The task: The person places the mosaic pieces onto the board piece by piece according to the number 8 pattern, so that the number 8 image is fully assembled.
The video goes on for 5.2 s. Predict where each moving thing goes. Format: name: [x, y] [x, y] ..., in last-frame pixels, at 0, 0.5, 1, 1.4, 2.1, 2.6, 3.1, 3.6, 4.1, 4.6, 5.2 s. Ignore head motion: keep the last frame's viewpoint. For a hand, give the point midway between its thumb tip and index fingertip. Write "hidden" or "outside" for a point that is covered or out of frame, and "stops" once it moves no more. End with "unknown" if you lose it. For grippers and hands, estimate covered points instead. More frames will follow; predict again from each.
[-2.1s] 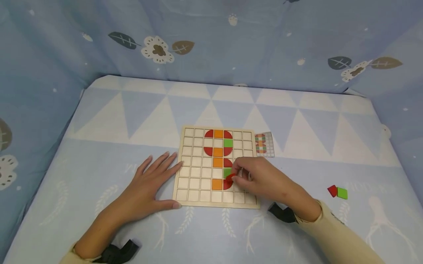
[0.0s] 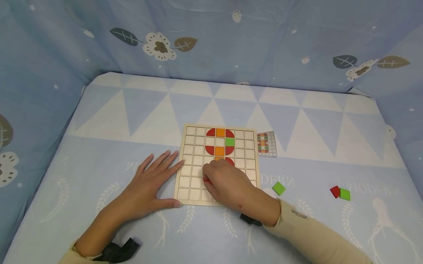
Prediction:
green square tile: [345, 194] [345, 194] [345, 192] [345, 191] [323, 184] [230, 164] [208, 168] stops
right hand: [205, 183] [237, 183] [317, 180] [341, 190] [317, 178] [230, 164] [208, 167] [208, 169] [216, 180] [288, 171] [330, 185]

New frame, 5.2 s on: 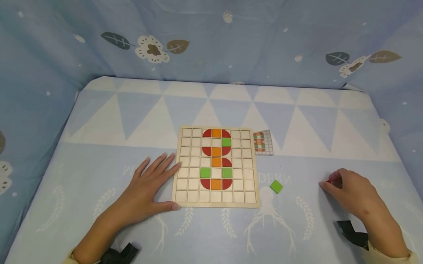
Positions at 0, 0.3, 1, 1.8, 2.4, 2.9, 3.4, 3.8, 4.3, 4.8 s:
red quarter-circle tile: [330, 182] [330, 182] [329, 182] [304, 166] [224, 154] [206, 158] [204, 165] stops
right hand: [326, 182] [326, 183] [326, 184] [300, 169] [222, 156] [204, 160] [200, 165] [205, 170] [235, 172] [272, 187]

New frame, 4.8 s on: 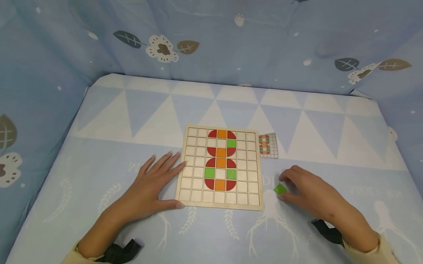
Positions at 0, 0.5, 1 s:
green square tile: [280, 189] [274, 185] [233, 148]
right hand: [277, 190] [275, 185] [239, 151]

